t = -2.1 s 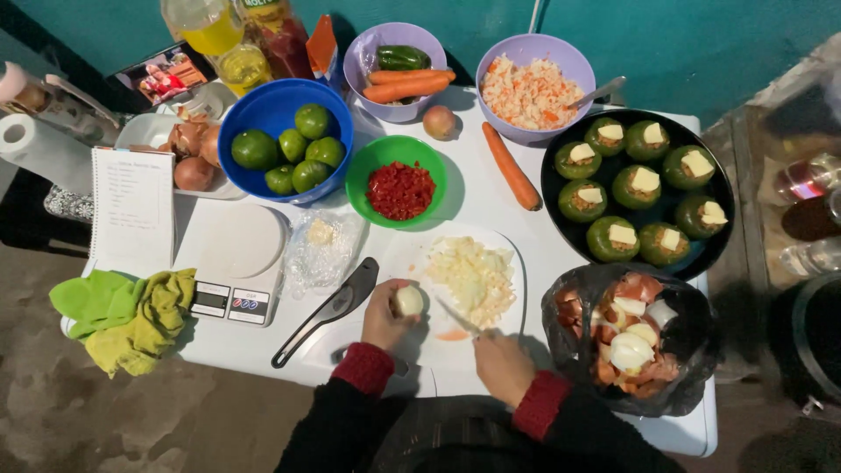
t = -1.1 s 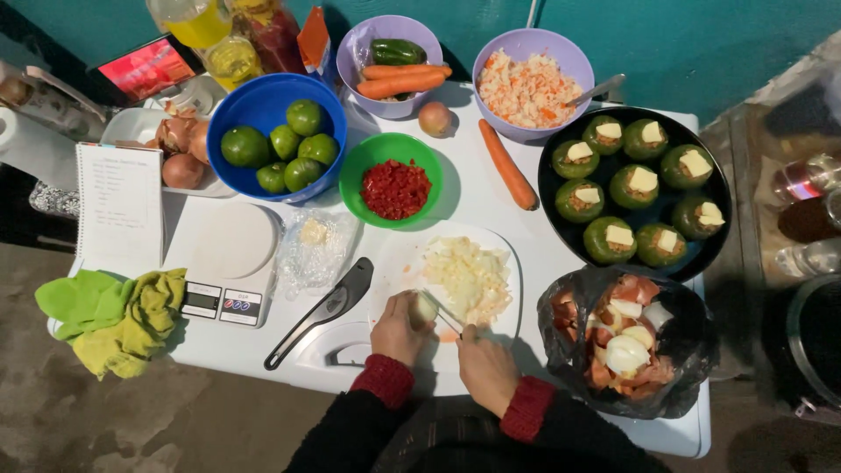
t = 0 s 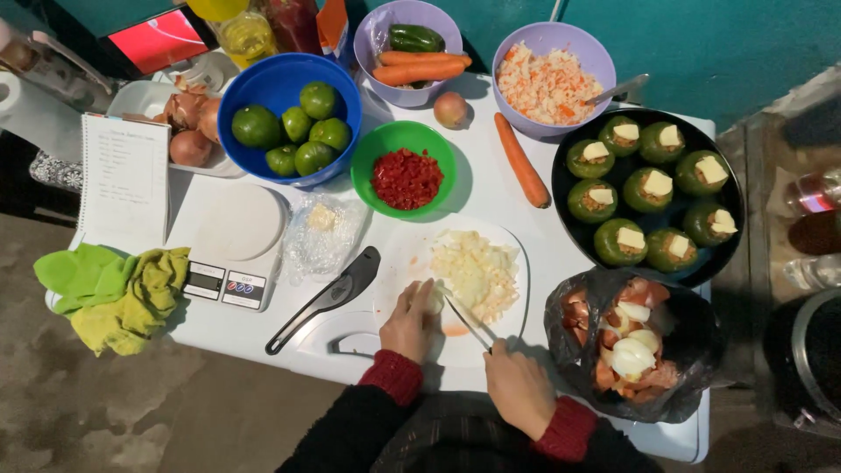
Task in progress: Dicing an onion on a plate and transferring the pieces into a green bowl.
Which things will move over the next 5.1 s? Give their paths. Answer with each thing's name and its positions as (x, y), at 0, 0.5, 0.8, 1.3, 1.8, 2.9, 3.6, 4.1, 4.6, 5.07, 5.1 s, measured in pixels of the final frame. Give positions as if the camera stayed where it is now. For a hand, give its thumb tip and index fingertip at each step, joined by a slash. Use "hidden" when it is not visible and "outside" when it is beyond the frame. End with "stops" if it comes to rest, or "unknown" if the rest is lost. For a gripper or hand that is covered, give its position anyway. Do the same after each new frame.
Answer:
small kitchen knife: (470, 325) (443, 306) (445, 312) (442, 312) (432, 308) (435, 294) (442, 291) (451, 315) (442, 309) (450, 316) (451, 316)
left hand: (432, 318)/(430, 280) (433, 315)/(412, 284) (435, 316)/(414, 283) (432, 316)/(418, 300) (426, 316)/(419, 297) (432, 317)/(418, 287) (440, 321)/(411, 286) (435, 314)/(415, 299) (427, 315)/(424, 292) (425, 318)/(437, 294) (425, 317)/(437, 294)
right hand: (487, 357)/(501, 360) (454, 336)/(467, 330) (466, 341)/(473, 333) (453, 344)/(468, 338) (450, 341)/(461, 331) (450, 322)/(455, 313) (462, 318)/(464, 307) (464, 345)/(469, 342) (461, 337)/(466, 332) (461, 337)/(473, 330) (460, 337)/(473, 329)

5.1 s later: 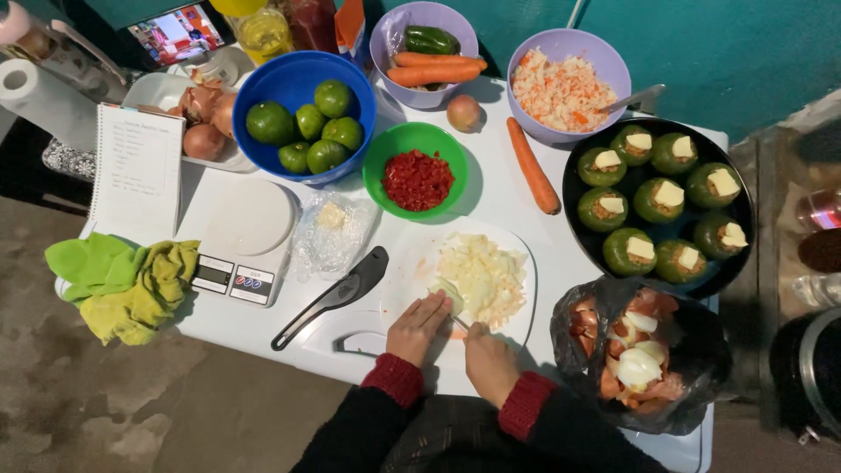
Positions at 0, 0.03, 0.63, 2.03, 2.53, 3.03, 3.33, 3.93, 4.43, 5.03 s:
small kitchen knife: (459, 321) (460, 321) (476, 341) (448, 314) (458, 323) (459, 327) (457, 327) (456, 327) (464, 330) (489, 352)
left hand: (434, 321)/(448, 298) (435, 321)/(447, 298) (438, 323)/(448, 301) (445, 321)/(425, 302) (440, 322)/(448, 311) stops
right hand: (469, 343)/(481, 336) (469, 342)/(482, 335) (493, 368)/(505, 369) (472, 345)/(476, 339) (476, 346)/(480, 339) (480, 345)/(484, 344) (477, 342)/(480, 339) (473, 340)/(478, 336) (474, 346)/(492, 346) (514, 377)/(525, 368)

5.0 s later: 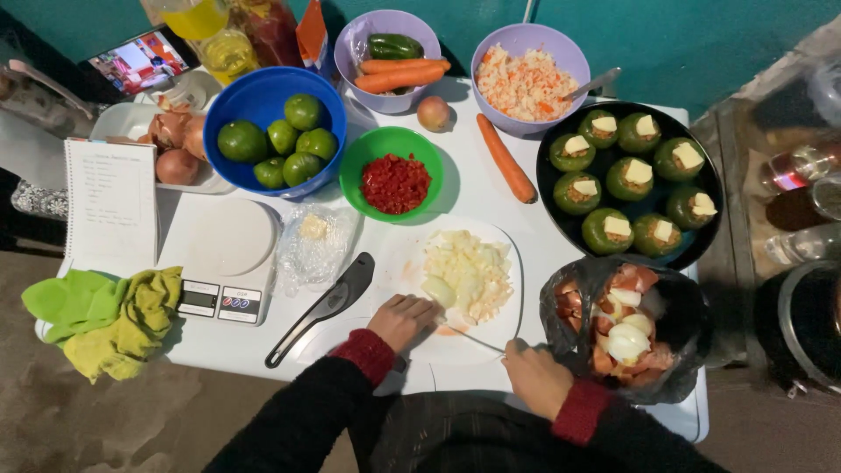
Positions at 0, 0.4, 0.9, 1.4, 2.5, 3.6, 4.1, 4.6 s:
small kitchen knife: (478, 342) (494, 337) (472, 330) (450, 302) (457, 293) (431, 287) (456, 305) (430, 290)
left hand: (430, 323)/(435, 306) (430, 320)/(442, 287) (439, 323)/(417, 286) (428, 319)/(416, 290) (432, 307)/(422, 282) (426, 309)/(422, 284) stops
right hand: (505, 363)/(515, 353) (511, 364)/(519, 355) (494, 371)/(486, 327) (476, 340)/(463, 311) (474, 316)/(464, 287) (448, 326)/(440, 294) (479, 343)/(469, 315) (451, 323)/(440, 301)

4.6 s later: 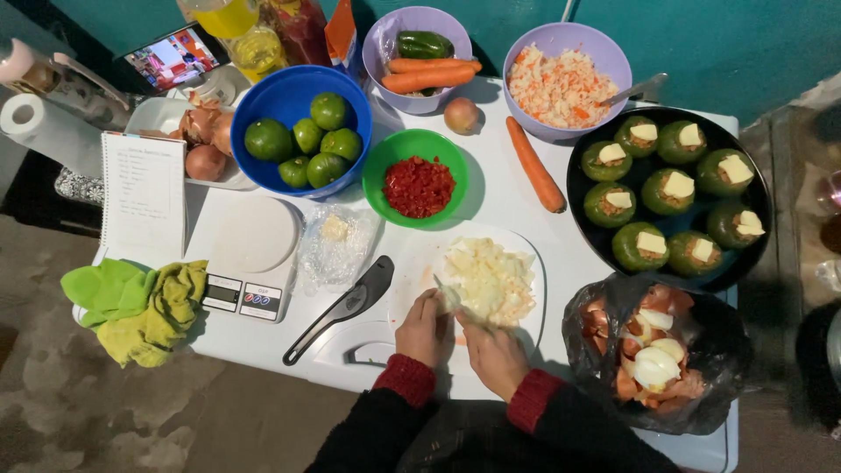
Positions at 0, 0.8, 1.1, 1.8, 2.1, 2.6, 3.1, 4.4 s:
small kitchen knife: (451, 298) (471, 319) (450, 299) (459, 310) (455, 307) (447, 299) (463, 300) (444, 298)
right hand: (470, 334)/(460, 310) (484, 352)/(472, 323) (471, 337)/(460, 307) (478, 339)/(468, 317) (477, 345)/(467, 316) (471, 337)/(460, 309) (487, 331)/(474, 306) (465, 333)/(456, 308)

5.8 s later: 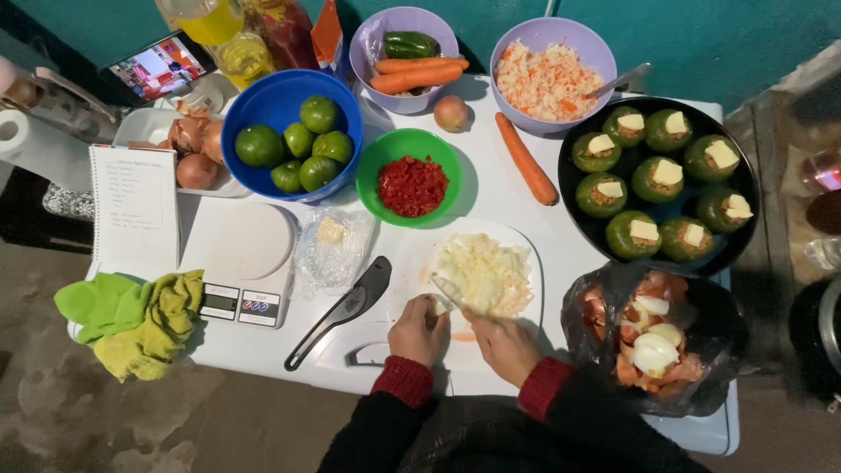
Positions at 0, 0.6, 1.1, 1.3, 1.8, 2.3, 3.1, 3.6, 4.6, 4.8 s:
small kitchen knife: (455, 298) (464, 333) (470, 316) (464, 318) (459, 310) (468, 321) (444, 300) (440, 297) (450, 307) (457, 313)
left hand: (445, 315)/(431, 300) (443, 315)/(434, 297) (455, 314)/(443, 285) (446, 318)/(439, 297) (446, 313)/(438, 297) (449, 309)/(436, 297) (440, 310)/(434, 297) (444, 312)/(438, 296) (448, 314)/(444, 288) (444, 312)/(445, 288)
right hand: (478, 330)/(466, 309) (479, 353)/(467, 334) (484, 343)/(480, 322) (479, 344)/(472, 322) (479, 346)/(469, 323) (500, 356)/(481, 329) (464, 332)/(451, 309) (462, 331)/(453, 303) (477, 338)/(464, 316) (481, 344)/(471, 325)

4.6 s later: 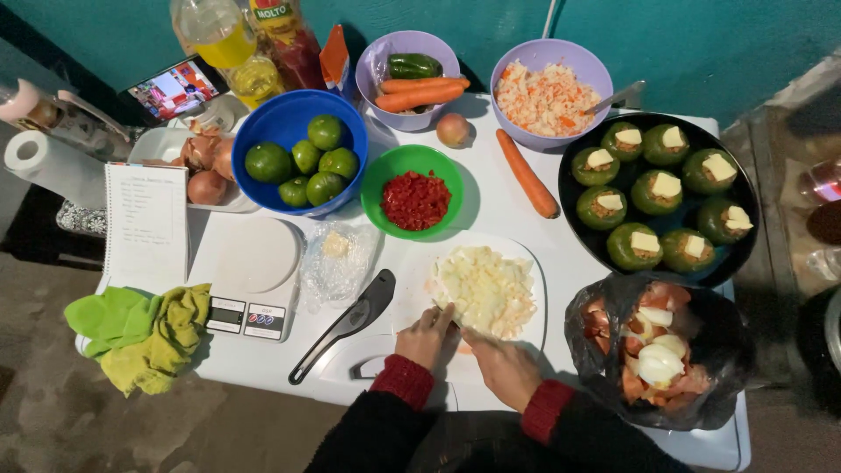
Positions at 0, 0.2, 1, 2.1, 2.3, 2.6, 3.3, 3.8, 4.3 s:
small kitchen knife: (453, 322) (461, 328) (485, 333) (453, 321) (446, 314) (446, 315) (449, 324) (469, 337) (471, 345)
peeled onion piece: (447, 313) (449, 312) (445, 311) (439, 312) (438, 314) (439, 316) (438, 316) (439, 325) (443, 335)
left hand: (452, 329)/(448, 303) (448, 327)/(449, 303) (449, 327)/(434, 301) (440, 322)/(439, 319) (438, 322)/(436, 319) (441, 318)/(436, 320) (438, 322)/(430, 318) (438, 339)/(436, 323) (440, 347)/(440, 339)
right hand: (481, 352)/(468, 330) (485, 358)/(475, 339) (512, 373)/(498, 344) (480, 352)/(465, 323) (471, 346)/(458, 319) (476, 350)/(460, 324) (468, 350)/(456, 326) (500, 374)/(485, 346) (499, 381)/(484, 355)

